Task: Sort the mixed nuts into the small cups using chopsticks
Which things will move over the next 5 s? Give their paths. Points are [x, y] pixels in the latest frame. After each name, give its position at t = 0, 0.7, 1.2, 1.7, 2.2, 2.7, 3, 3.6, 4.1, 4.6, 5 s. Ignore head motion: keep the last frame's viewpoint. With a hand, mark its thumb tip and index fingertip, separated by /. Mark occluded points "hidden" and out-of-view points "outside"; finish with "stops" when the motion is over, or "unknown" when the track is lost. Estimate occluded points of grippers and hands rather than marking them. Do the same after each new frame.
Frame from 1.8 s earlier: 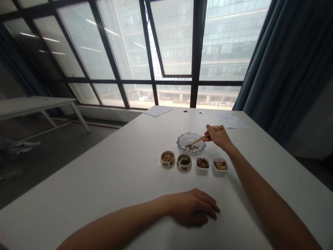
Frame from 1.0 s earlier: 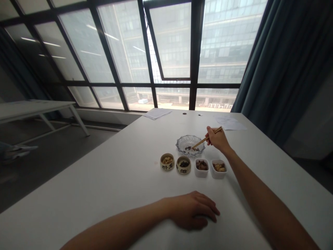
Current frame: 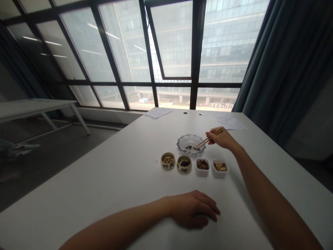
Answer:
pair of wooden chopsticks: [209, 138] [208, 139] [228, 135] [213, 133] [204, 139] [205, 139] [206, 139] [204, 144] [204, 138] [204, 139] [207, 136]
right hand: [203, 134]/[207, 137] [206, 127]/[207, 138] [222, 117]/[224, 134] [209, 123]/[211, 133] [199, 133]/[202, 139] [201, 131]/[203, 139] [205, 127]/[205, 137] [197, 132]/[202, 142] [199, 130]/[201, 137] [201, 130]/[202, 138] [206, 123]/[206, 134]

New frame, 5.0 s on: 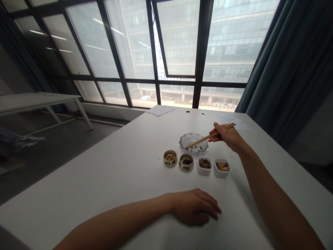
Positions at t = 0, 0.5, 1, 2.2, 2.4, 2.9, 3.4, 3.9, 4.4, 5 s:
pair of wooden chopsticks: [211, 135] [211, 140] [212, 141] [211, 138] [211, 138] [210, 138] [213, 135] [213, 140] [213, 139] [224, 136]
right hand: [210, 122]/[210, 133] [208, 128]/[210, 138] [210, 128]/[212, 138] [205, 131]/[209, 137] [205, 130]/[209, 137] [206, 129]/[208, 137] [211, 122]/[211, 133] [209, 127]/[212, 137] [207, 130]/[210, 136] [218, 122]/[221, 133]

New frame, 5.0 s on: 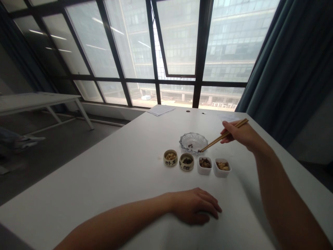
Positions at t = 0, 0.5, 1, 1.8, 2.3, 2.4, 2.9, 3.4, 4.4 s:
pair of wooden chopsticks: [224, 135] [226, 135] [207, 138] [210, 136] [208, 142] [211, 141] [209, 135] [207, 138] [214, 141]
right hand: [218, 121]/[221, 133] [219, 122]/[221, 132] [202, 130]/[205, 137] [208, 124]/[210, 134] [205, 126]/[208, 139] [205, 127]/[209, 139] [204, 128]/[207, 135] [204, 129]/[206, 137] [210, 129]/[214, 137]

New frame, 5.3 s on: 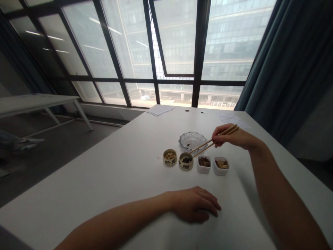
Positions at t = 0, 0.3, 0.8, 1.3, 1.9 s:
pair of wooden chopsticks: [214, 141] [211, 132] [205, 138] [206, 136] [207, 136]
right hand: [212, 139]/[212, 140] [207, 124]/[210, 131] [200, 131]/[202, 137] [202, 129]/[205, 135] [203, 129]/[206, 135]

